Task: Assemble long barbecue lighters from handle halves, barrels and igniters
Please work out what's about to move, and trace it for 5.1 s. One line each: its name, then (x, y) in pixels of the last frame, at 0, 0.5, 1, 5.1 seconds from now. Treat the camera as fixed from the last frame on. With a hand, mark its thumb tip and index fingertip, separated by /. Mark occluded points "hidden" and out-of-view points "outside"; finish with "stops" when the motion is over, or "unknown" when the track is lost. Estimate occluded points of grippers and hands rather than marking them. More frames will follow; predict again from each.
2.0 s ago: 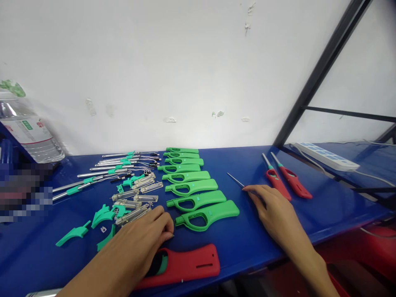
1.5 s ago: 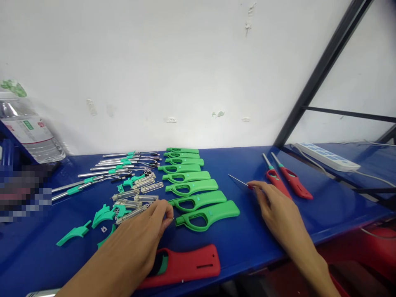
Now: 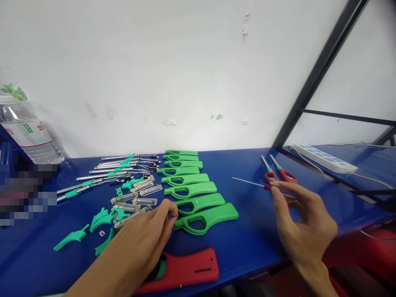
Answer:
screwdriver with translucent purple and red handle: (267, 187) (238, 222) (230, 226) hidden
red long-barrel barbecue lighter: (176, 271) (176, 271) (176, 271) (201, 257)
left hand: (169, 216)/(172, 225) (170, 217)/(176, 225) (177, 222)/(179, 229) (194, 266)/(212, 247)
right hand: (274, 190)/(276, 185) (245, 216)/(241, 223) (240, 226)/(233, 227) (214, 227)/(196, 212)

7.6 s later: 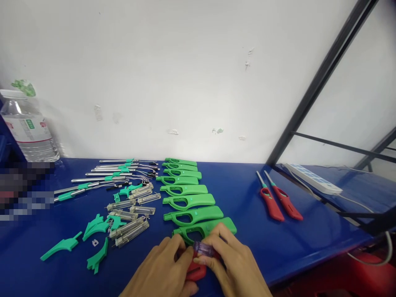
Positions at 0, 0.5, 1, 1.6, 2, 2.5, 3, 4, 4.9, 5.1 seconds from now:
screwdriver with translucent purple and red handle: (204, 249) (201, 252) (199, 247) (210, 256) (204, 256) (204, 250) (202, 250) (240, 206) (208, 214) (207, 215)
right hand: (200, 251)/(198, 256) (204, 253)/(209, 270) (205, 256)/(201, 261) (206, 256)/(216, 275) (203, 260)/(206, 276) (198, 254)/(195, 258) (195, 254)/(196, 260) (231, 202)/(230, 203) (200, 196)/(218, 231) (200, 196)/(217, 232)

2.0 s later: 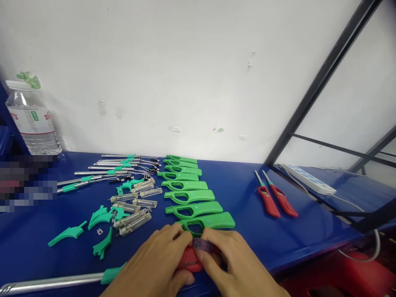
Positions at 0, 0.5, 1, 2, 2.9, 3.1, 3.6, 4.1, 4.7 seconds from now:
screwdriver with translucent purple and red handle: (204, 246) (203, 242) (202, 241) (241, 196) (211, 203) (210, 204) (213, 204) (216, 208) (213, 216)
left hand: (176, 274)/(189, 260) (180, 277)/(191, 258) (183, 277)/(191, 258) (186, 276)/(193, 253) (186, 278)/(196, 249) (187, 275)/(198, 247) (187, 273)/(195, 247) (188, 275)/(194, 248) (185, 275)/(194, 250)
right hand: (203, 250)/(206, 265) (198, 245)/(195, 249) (195, 245)/(196, 251) (233, 192)/(231, 194) (205, 185)/(220, 219) (205, 185)/(219, 220) (207, 186)/(220, 218) (207, 191)/(224, 223) (204, 191)/(198, 226)

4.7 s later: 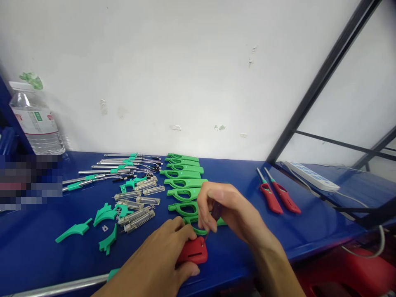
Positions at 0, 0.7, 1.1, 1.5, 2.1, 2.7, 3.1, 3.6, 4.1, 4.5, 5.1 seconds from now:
screwdriver with translucent purple and red handle: (217, 211) (217, 219) (221, 206) (217, 214) (221, 224) (220, 221) (217, 212) (222, 218) (221, 219) (218, 213) (218, 214)
right hand: (207, 187)/(202, 221) (217, 208)/(202, 215) (204, 228)/(208, 219) (217, 192)/(209, 219) (216, 233)/(225, 213) (221, 226)/(218, 215) (224, 189)/(202, 215) (227, 217)/(218, 210) (225, 219)/(217, 218) (224, 194)/(205, 215) (225, 194)/(208, 214)

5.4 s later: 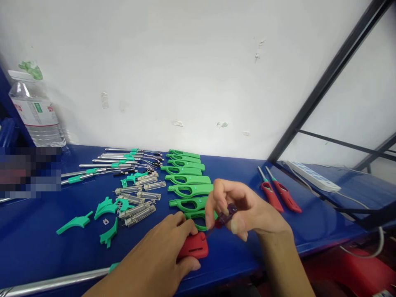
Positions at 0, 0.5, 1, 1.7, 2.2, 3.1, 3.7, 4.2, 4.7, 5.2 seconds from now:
right hand: (229, 234)/(224, 213) (228, 229)/(222, 214) (227, 203)/(220, 221) (228, 196)/(216, 219) (236, 211)/(219, 212) (229, 199)/(212, 230) (236, 204)/(216, 217) (227, 223)/(220, 224) (239, 204)/(209, 213) (215, 230)/(225, 208)

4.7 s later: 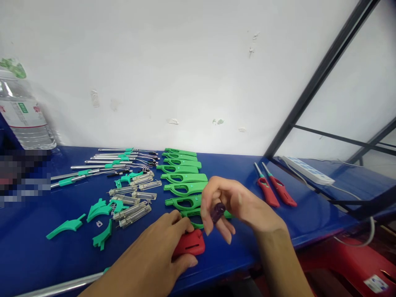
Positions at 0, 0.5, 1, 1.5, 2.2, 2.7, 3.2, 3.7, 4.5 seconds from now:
right hand: (231, 201)/(203, 211) (208, 229)/(220, 205) (216, 212)/(206, 223) (222, 193)/(197, 215) (213, 224)/(200, 206) (207, 216)/(203, 213) (209, 222)/(205, 216) (211, 226)/(207, 215) (211, 196)/(199, 209)

